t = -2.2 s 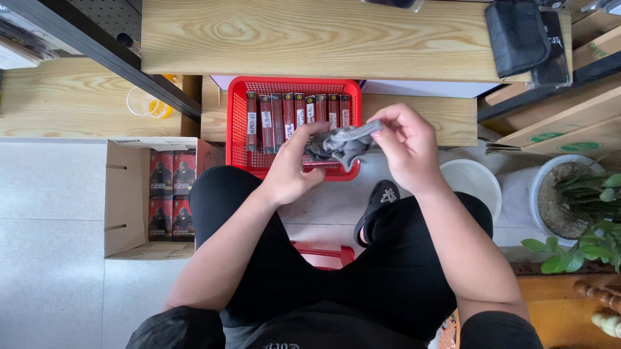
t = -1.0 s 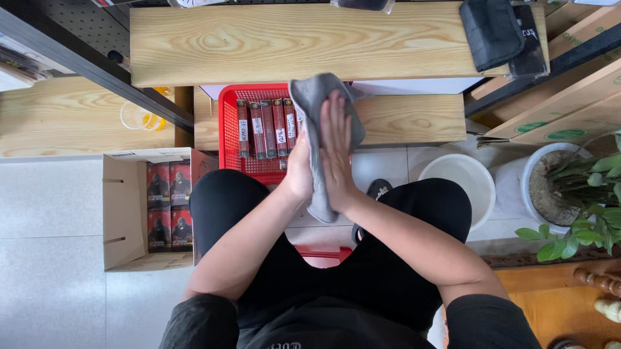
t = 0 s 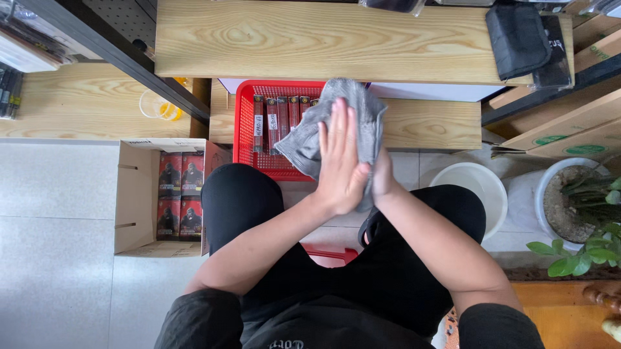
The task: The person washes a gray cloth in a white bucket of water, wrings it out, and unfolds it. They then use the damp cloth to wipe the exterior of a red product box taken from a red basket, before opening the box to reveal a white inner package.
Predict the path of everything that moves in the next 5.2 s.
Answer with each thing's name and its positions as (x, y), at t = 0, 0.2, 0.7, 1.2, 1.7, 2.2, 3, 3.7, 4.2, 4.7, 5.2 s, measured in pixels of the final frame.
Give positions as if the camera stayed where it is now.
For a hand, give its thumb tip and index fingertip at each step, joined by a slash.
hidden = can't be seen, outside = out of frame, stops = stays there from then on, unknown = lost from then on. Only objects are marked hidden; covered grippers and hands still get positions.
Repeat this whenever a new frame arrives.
gray cloth: (340, 136) (377, 106) (342, 136) (353, 109) (329, 144) (329, 124) (329, 109) (332, 120) (337, 81) (342, 60) (338, 34)
left hand: (362, 164)/(354, 107) (365, 166)/(368, 129) (350, 158)/(347, 150) (378, 174)/(364, 125) (297, 131)/(320, 114) (271, 119)/(281, 120) (266, 78)/(261, 65) (259, 101)/(258, 95) (258, 39)/(247, 53) (284, 19)/(281, 27) (292, 86)/(294, 55)
right hand: (379, 122)/(355, 98) (407, 99)/(365, 89) (350, 120)/(341, 135) (375, 99)/(360, 96) (364, 108)/(355, 94) (379, 120)/(382, 101) (417, 101)/(420, 90) (412, 121)/(412, 107) (441, 47)/(442, 43) (407, 30)/(409, 25) (376, 82)/(375, 59)

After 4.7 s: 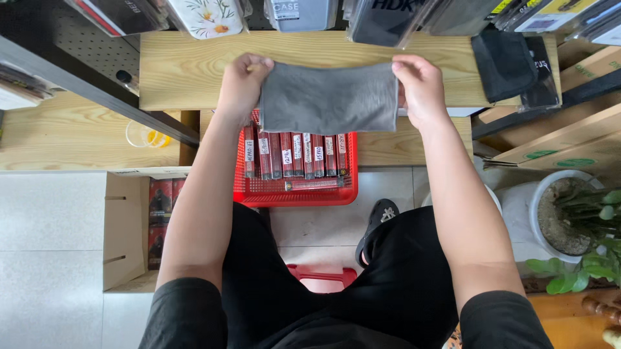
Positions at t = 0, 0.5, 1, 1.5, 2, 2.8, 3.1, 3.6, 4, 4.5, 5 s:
gray cloth: (330, 96) (325, 67) (331, 124) (324, 116) (321, 114) (323, 116) (323, 114) (319, 110) (320, 113) (328, 122) (324, 130)
left hand: (270, 60)/(267, 68) (281, 119)/(282, 90) (252, 108)/(257, 89) (262, 110)/(255, 97) (249, 97)/(243, 98) (258, 116)/(250, 106) (255, 105)/(247, 99) (245, 95)/(237, 99) (248, 97)/(242, 94) (258, 111)/(253, 109) (255, 102)/(254, 101)
right hand: (394, 66)/(395, 59) (366, 112)/(363, 91) (408, 102)/(409, 91) (386, 122)/(393, 97) (398, 101)/(400, 92) (394, 113)/(406, 82) (397, 106)/(409, 88) (403, 96)/(410, 86) (405, 97)/(416, 85) (408, 98)/(418, 91) (394, 100)/(397, 89)

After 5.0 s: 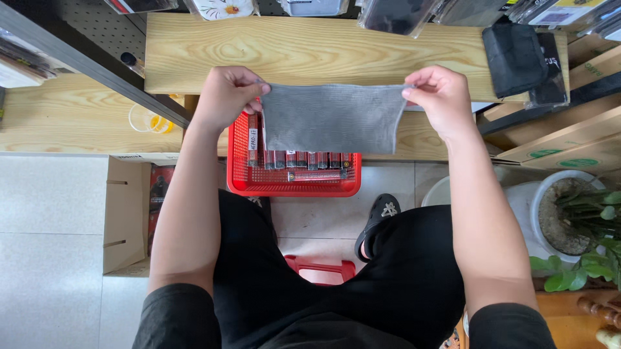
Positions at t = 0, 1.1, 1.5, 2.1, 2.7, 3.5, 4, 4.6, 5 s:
gray cloth: (333, 118) (332, 63) (339, 64) (339, 80) (339, 67) (336, 61) (340, 64) (341, 117) (338, 116)
left hand: (265, 88)/(264, 87) (318, 61)/(309, 31) (316, 63)/(291, 25) (276, 86)/(277, 84) (284, 41)/(281, 41) (329, 61)/(316, 27) (286, 98)/(292, 85) (261, 82)/(261, 80) (265, 86)/(268, 89)
right hand: (404, 91)/(408, 79) (318, 66)/(325, 38) (366, 72)/(381, 42) (400, 94)/(397, 87) (402, 40)/(406, 50) (341, 60)/(354, 34) (386, 99)/(380, 85) (431, 91)/(433, 100) (415, 88)/(416, 98)

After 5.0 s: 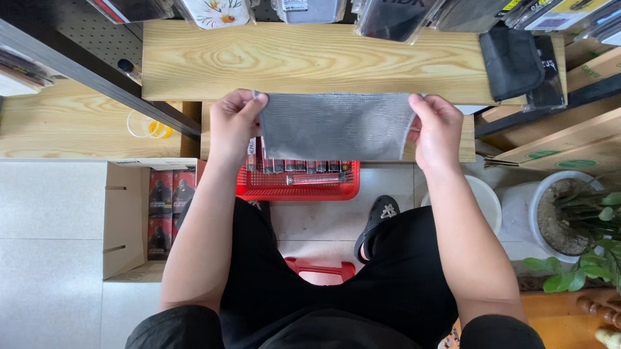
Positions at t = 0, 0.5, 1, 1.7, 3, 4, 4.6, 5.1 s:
gray cloth: (335, 126) (331, 135) (330, 123) (330, 144) (323, 157) (335, 73) (330, 69) (329, 75)
left hand: (262, 97)/(265, 100) (334, 138)/(329, 133) (336, 140)/(327, 126) (313, 136)/(317, 127) (321, 145)/(316, 138) (310, 60)/(301, 49) (333, 77)/(320, 42) (307, 100)/(308, 62)
right hand: (412, 97)/(413, 107) (335, 139)/(336, 134) (342, 146)/(334, 135) (344, 149)/(352, 137) (349, 160)/(346, 152) (361, 48)/(363, 46) (330, 75)/(337, 44) (335, 105)/(323, 82)

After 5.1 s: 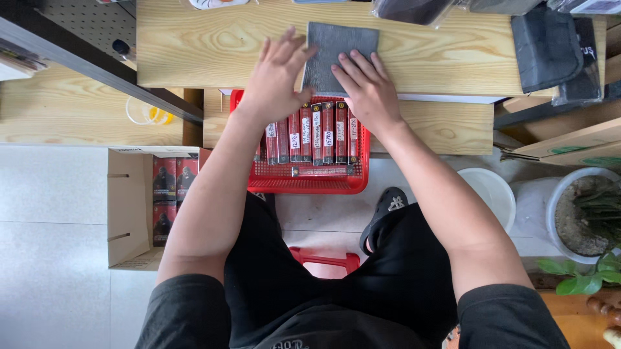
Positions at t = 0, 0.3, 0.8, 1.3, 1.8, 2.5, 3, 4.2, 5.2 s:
gray cloth: (341, 60) (343, 93) (360, 166) (338, 156) (361, 135) (427, 125) (420, 129) (359, 151) (356, 144)
red product box: (322, 171) (322, 171) hidden hidden hidden (324, 174) (335, 140) (338, 185) (338, 177)
left hand: (316, 88)/(318, 45) (336, 126)/(344, 86) (338, 169)/(353, 150) (342, 146)/(344, 143) (359, 166)/(360, 148) (303, 183)/(308, 170) (310, 129)/(310, 119) (311, 115)/(352, 125) (332, 130)/(364, 146)
right hand: (346, 94)/(334, 68) (353, 107)/(345, 97) (358, 160)/(355, 146) (370, 124)/(384, 124) (382, 115)/(364, 122) (467, 110)/(439, 95) (445, 110)/(416, 103) (330, 206)/(334, 141) (336, 191)/(345, 127)

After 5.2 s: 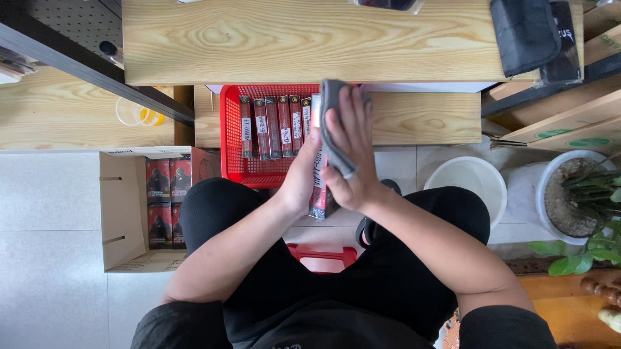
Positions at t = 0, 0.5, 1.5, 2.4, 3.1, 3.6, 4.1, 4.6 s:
gray cloth: (340, 126) (330, 131) (345, 112) (388, 142) (373, 166) (374, 168) (389, 125) (350, 151)
red product box: (324, 160) (314, 158) (336, 171) (323, 142) (342, 201) (344, 200) (337, 161) (299, 133)
left hand: (315, 112)/(348, 127) (302, 117)/(339, 116) (317, 117)/(345, 118) (311, 155)/(314, 99) (345, 186)/(363, 158) (351, 186)/(366, 172) (334, 169)/(337, 125) (273, 119)/(297, 115)
right hand: (323, 173)/(328, 110) (315, 177)/(311, 124) (336, 155)/(334, 100) (408, 171)/(366, 130) (377, 204)/(347, 164) (375, 197)/(352, 154) (409, 102)/(404, 108) (346, 187)/(337, 129)

